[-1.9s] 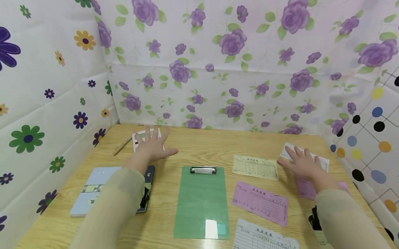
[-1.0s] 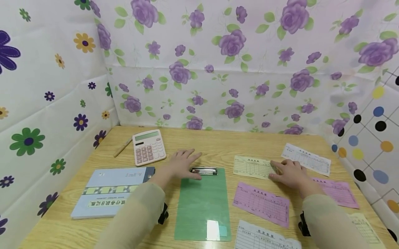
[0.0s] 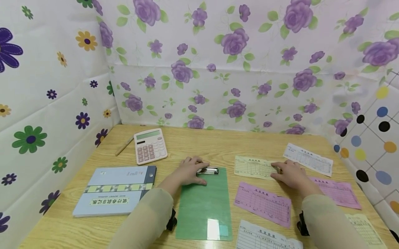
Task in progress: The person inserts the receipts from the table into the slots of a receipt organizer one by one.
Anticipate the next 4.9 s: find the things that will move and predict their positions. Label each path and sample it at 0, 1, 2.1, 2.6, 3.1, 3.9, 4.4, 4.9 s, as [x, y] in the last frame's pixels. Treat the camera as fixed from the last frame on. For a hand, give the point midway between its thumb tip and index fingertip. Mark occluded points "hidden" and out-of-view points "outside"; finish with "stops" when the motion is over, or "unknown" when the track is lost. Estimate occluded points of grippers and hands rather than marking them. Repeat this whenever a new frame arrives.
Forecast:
yellow receipt: [257, 168] [257, 164] [244, 172] [226, 187] [207, 194] [201, 192] stops
left hand: [206, 172] [205, 173] [199, 172] [200, 171] [201, 171] [201, 170] [201, 170] [200, 167]
right hand: [266, 168] [270, 161] [257, 165] [238, 175] [221, 181] [212, 182] stops

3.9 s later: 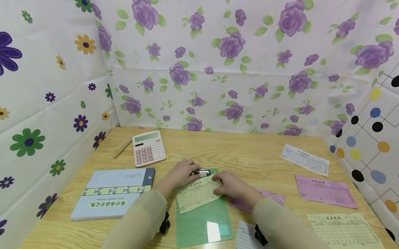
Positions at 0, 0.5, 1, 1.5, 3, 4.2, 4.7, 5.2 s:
yellow receipt: [199, 194] [200, 194] [200, 191] [197, 188] [198, 182] stops
right hand: [210, 183] [210, 185] [210, 184] [209, 179] [243, 181] [272, 196] [271, 199] [270, 194]

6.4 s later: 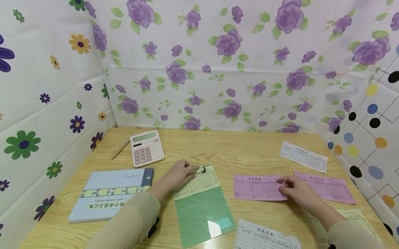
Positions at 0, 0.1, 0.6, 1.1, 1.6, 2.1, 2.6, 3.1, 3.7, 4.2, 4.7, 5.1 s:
pink receipt: [260, 188] [260, 188] [257, 186] [249, 176] [234, 181] [213, 189] [203, 192] [197, 192] [196, 190] [196, 185] [196, 183] [198, 182]
right hand: [272, 183] [272, 184] [270, 179] [262, 168] [246, 171] [225, 176] [215, 179] [208, 182] [207, 181] [206, 178] [206, 176] [220, 181]

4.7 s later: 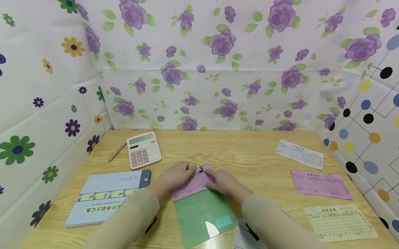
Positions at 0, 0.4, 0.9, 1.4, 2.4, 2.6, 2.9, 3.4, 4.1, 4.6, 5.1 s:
white receipt: [244, 237] [244, 237] [244, 237] [257, 233] [260, 213] [260, 209] [260, 207] [259, 207] [261, 205] [259, 202] [257, 198]
right hand: [203, 176] [217, 181] [240, 201] [251, 214] [253, 189] [253, 186] [254, 182] [271, 199] [272, 200] [274, 200] [272, 197]

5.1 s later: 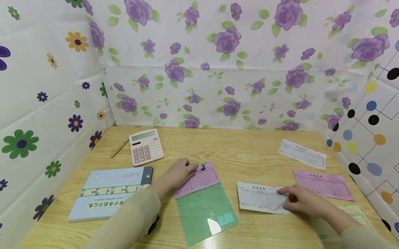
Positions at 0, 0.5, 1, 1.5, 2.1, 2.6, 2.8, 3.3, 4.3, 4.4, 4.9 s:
white receipt: [264, 198] [264, 195] [264, 192] [263, 183] [239, 181] [216, 186] [210, 187] [198, 189] [196, 187] [196, 186] [195, 181]
right hand: [274, 197] [273, 195] [276, 184] [275, 174] [251, 170] [228, 174] [223, 175] [211, 176] [207, 177] [207, 177] [206, 173]

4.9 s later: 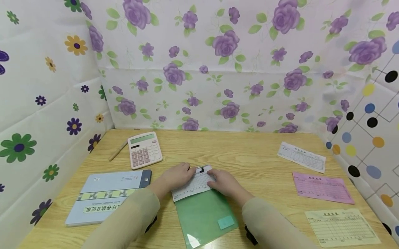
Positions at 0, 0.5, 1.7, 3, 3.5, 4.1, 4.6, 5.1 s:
yellow receipt: [342, 228] [342, 228] [342, 228] [342, 228] [340, 228] [307, 217] [284, 209] [282, 209]
right hand: [205, 176] [208, 177] [236, 178] [302, 199] [306, 209] [278, 200] [258, 195] [268, 194]

